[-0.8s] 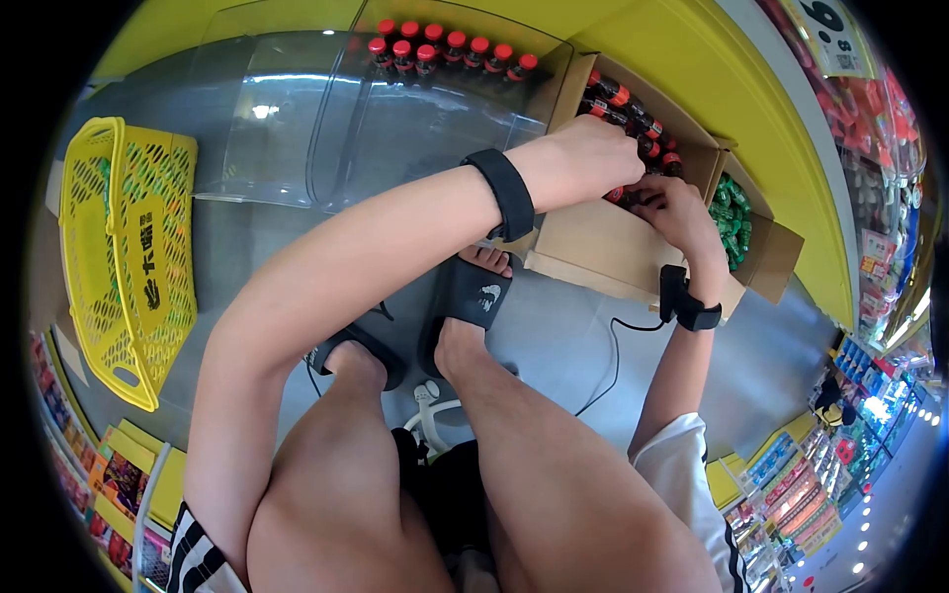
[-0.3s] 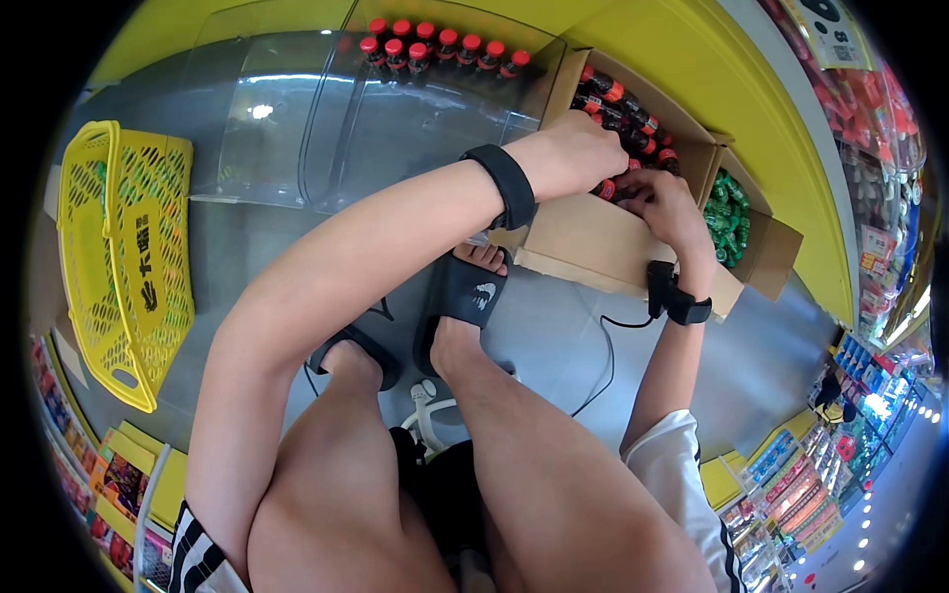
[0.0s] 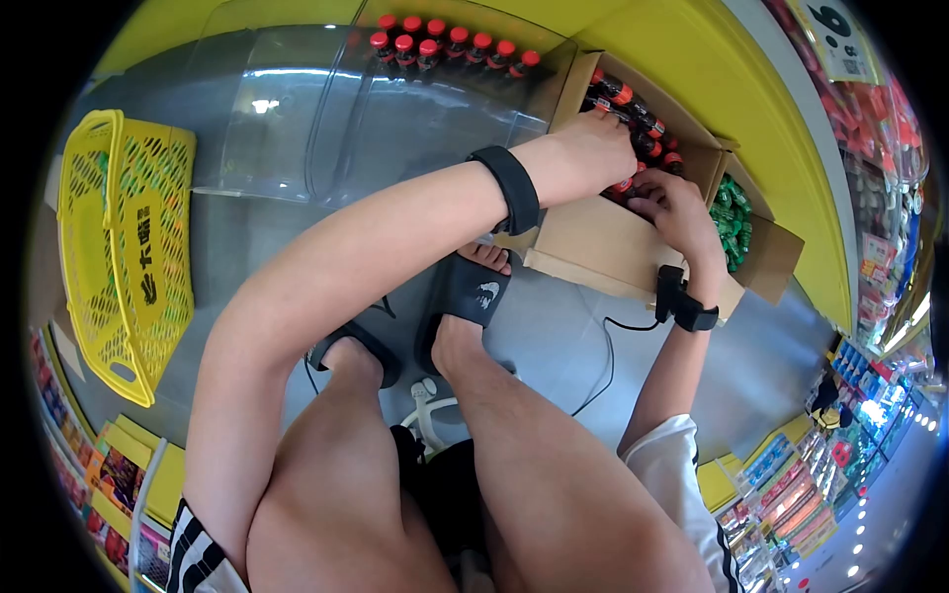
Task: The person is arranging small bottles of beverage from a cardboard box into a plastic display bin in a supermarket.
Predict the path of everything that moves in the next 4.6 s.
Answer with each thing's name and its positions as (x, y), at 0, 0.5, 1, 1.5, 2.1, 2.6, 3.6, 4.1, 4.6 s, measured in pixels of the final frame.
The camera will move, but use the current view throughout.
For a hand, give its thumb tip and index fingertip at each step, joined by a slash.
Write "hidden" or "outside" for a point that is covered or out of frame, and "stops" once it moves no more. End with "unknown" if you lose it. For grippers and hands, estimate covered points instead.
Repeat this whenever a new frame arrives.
small cola bottle with red cap: (629, 184) (608, 167) (519, 99) (477, 106) (467, 103) (448, 83) (447, 71) stops
left hand: (602, 160)/(607, 156) (574, 154)/(582, 138) (522, 93)/(515, 69) (490, 117)/(495, 79) (470, 126)/(472, 86) (458, 98)/(448, 77) stops
right hand: (638, 202)/(640, 179) (630, 193)/(636, 162) (527, 141)/(551, 117) (507, 109)/(535, 92) (499, 84)/(515, 71) (452, 61)/(470, 53) (451, 59)/(460, 47) (447, 51)/(458, 35) (451, 52)/(457, 33)

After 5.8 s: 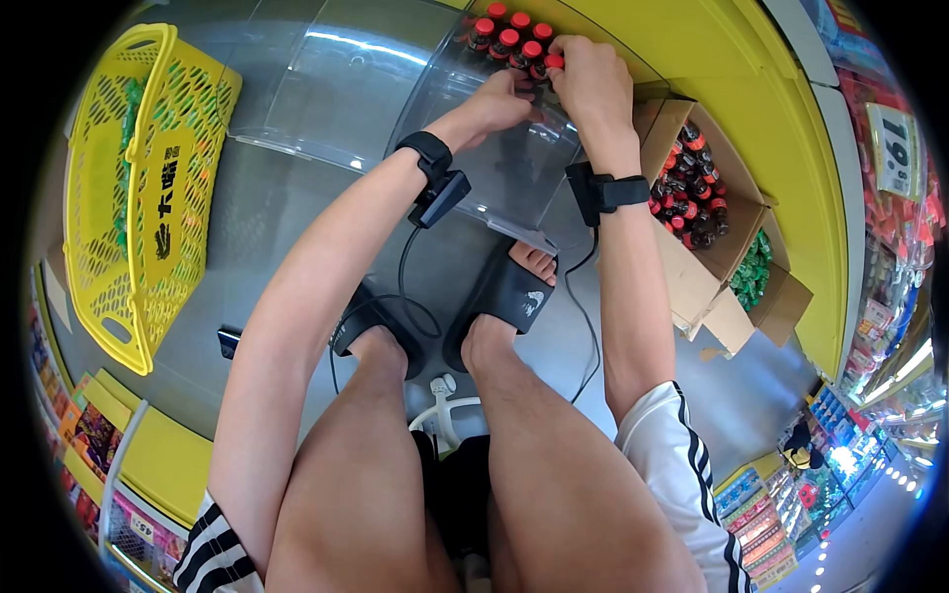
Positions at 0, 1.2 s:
left hand: (546, 116)/(535, 78) (648, 166)/(653, 157)
right hand: (554, 63)/(557, 45) (671, 219)/(684, 215)

